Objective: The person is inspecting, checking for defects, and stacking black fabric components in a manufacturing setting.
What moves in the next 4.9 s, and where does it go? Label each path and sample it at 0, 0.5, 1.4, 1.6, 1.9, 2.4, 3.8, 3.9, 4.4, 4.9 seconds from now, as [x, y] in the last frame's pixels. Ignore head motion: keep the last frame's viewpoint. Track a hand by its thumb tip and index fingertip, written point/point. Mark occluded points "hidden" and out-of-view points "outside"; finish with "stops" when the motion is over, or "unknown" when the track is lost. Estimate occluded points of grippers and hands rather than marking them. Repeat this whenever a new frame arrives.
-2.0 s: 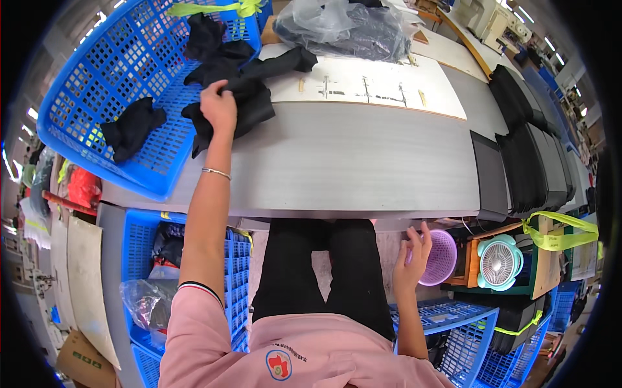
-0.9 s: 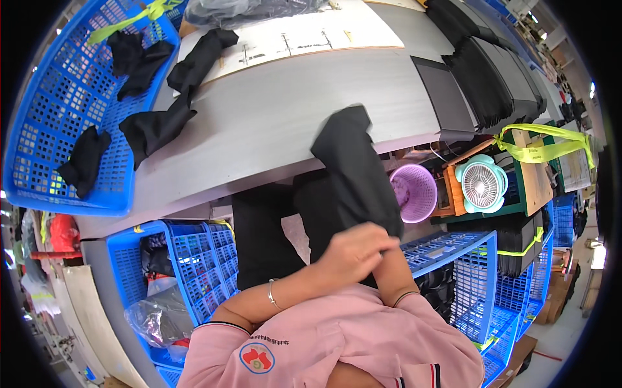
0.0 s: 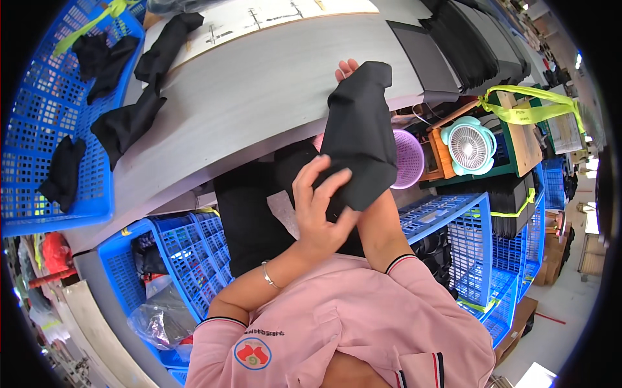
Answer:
black fabric sleeve with loop: [359, 138] [356, 136] [282, 149] [307, 165] [300, 199] [326, 211] [263, 190] [251, 235] [256, 223] [267, 213]
left hand: [351, 201]/[349, 175] [318, 187]/[316, 172] [251, 111]/[253, 114] [307, 145]/[305, 142] [258, 133]/[264, 135] [326, 226]/[337, 213] [262, 160]/[281, 133] [229, 153]/[261, 119] [249, 139]/[248, 120] [257, 204]/[271, 184]
right hand: [367, 69]/[352, 64] [338, 79]/[341, 69] [322, 174]/[333, 151] [327, 137]/[347, 102] [324, 157]/[307, 152] [274, 191]/[272, 187] [263, 270]/[267, 262] [269, 289]/[264, 282] [289, 171]/[293, 155] [306, 137]/[300, 136]

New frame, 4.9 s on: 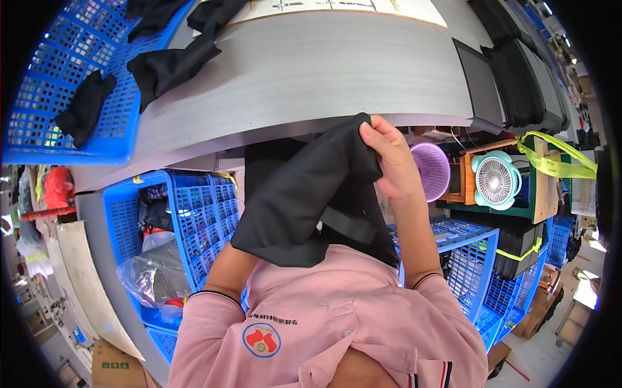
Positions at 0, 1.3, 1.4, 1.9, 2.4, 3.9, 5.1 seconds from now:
black fabric sleeve with loop: [303, 194] [315, 67] [308, 63] [325, 60] [322, 52] [328, 51] [327, 43]
flat black stiffener sheet: [479, 84] [479, 84] [479, 84] [479, 84] [479, 84] [465, 78] [355, 144]
left hand: [294, 182]/[312, 165] [292, 129]/[298, 117] [267, 120]/[272, 112] [303, 70]/[318, 79] [279, 66]/[281, 51] [389, 148]/[397, 131] [302, 88]/[312, 63]
right hand: [364, 128]/[359, 125] [411, 49]/[411, 42] [404, 75]/[400, 72] [329, 98]/[336, 93] [371, 81]/[377, 79] [465, 122]/[473, 117] [376, 177]/[378, 154]

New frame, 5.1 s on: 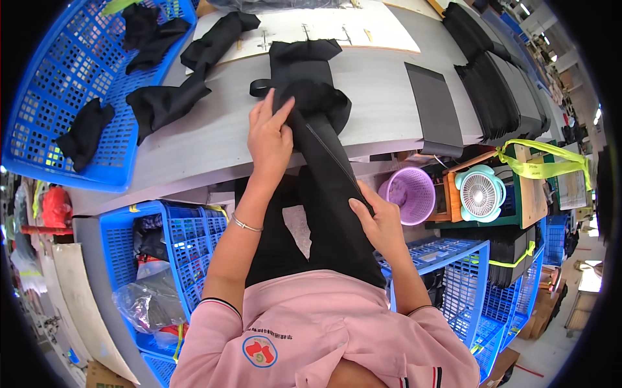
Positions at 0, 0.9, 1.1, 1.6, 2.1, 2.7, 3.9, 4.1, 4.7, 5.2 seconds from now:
black fabric sleeve with loop: [304, 82] [352, 115] [350, 115] [351, 122] [352, 115] [331, 115] [316, 147] [325, 154] [307, 162] [310, 164]
flat black stiffener sheet: [332, 175] [343, 190] [346, 195] [353, 196] hidden hidden hidden hidden hidden hidden
left hand: [283, 125]/[292, 101] [327, 195]/[311, 148] [336, 176]/[322, 136] [337, 185]/[342, 143] [319, 189]/[308, 149] [319, 186]/[327, 183] [318, 143]/[325, 114] [324, 149]/[327, 116] [274, 110]/[264, 100] [272, 114]/[266, 105]
right hand: [355, 203]/[355, 182] [363, 144]/[357, 131] [366, 141]/[356, 128] [364, 146]/[351, 135] [350, 151]/[349, 135] [317, 176]/[315, 154] [329, 217]/[335, 198] [353, 199]/[358, 188] [352, 197]/[351, 195] [349, 196]/[348, 192]

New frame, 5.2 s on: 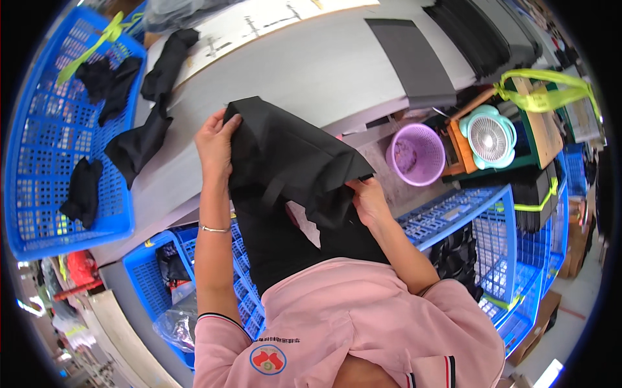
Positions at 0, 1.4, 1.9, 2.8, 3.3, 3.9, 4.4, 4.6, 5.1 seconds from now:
black fabric sleeve with loop: [137, 145] [137, 145] [130, 148] [344, 168] [346, 151] [337, 118] [261, 185] [278, 170] [305, 189]
left hand: [239, 119]/[232, 111] [169, 142]/[158, 137] [161, 134]/[154, 133] [317, 172]/[308, 156] [300, 155]/[268, 132] [292, 156]/[299, 148] [212, 123]/[219, 121] [237, 134]/[240, 136] [281, 170]/[280, 169]
right hand: [345, 176]/[343, 171] [461, 217]/[464, 214] [341, 161]/[334, 155] [311, 120]/[315, 87] [312, 98]/[307, 99] [293, 105]/[292, 94] [314, 251]/[299, 227] [339, 195]/[341, 170] [331, 171]/[319, 154]

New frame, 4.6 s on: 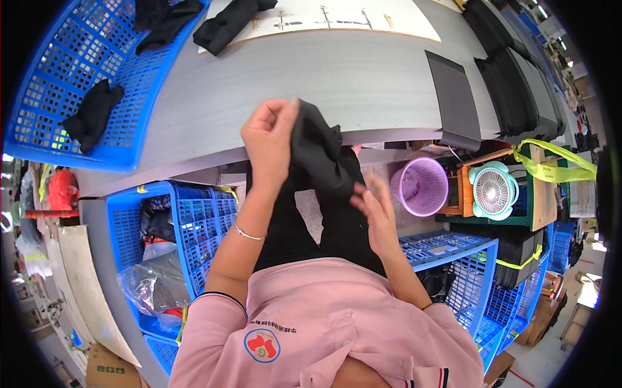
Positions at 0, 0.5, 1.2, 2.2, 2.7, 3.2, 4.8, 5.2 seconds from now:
black fabric sleeve with loop: [319, 153] [336, 180] [333, 226] [253, 199] [266, 214] [288, 174] [290, 123] [323, 105]
left hand: [294, 105]/[294, 109] [325, 153]/[324, 152] [307, 159]/[320, 178] [238, 123]/[248, 111] [243, 140]/[265, 116] [263, 155]/[279, 132] [269, 158]/[274, 140] [271, 150]/[264, 136]
right hand: [363, 195]/[368, 175] [362, 171]/[354, 153] [371, 182]/[367, 184] [338, 176]/[332, 171] [330, 191]/[320, 188] [342, 167]/[362, 131] [373, 102]/[372, 100] [380, 147]/[373, 144]

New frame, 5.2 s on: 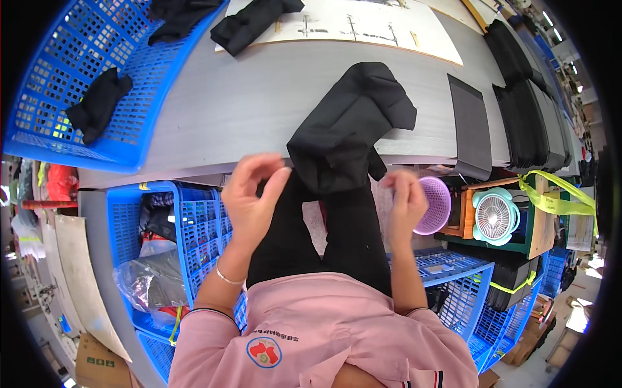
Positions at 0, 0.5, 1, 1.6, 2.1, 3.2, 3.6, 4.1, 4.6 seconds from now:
black fabric sleeve with loop: [348, 128] [370, 124] [372, 92] [368, 79] [390, 83] [390, 83] [390, 83] [381, 72] [420, 136]
flat black stiffener sheet: [470, 126] [470, 126] [470, 126] [470, 126] [472, 115] [375, 198] [402, 203] [376, 181] hidden
left hand: [289, 170]/[282, 154] [342, 148]/[341, 136] [333, 120]/[328, 113] [315, 111]/[312, 92] [343, 152]/[339, 130] [390, 207]/[396, 187] [397, 182]/[392, 152] [343, 117]/[356, 100] [400, 213]/[422, 206]
right hand: [397, 173]/[389, 168] [393, 170]/[365, 146] [401, 143]/[410, 137] [408, 131]/[422, 110] [466, 132]/[468, 137] [399, 239]/[404, 238] [406, 236]/[414, 214] [387, 210]/[394, 190] [387, 183]/[396, 167]

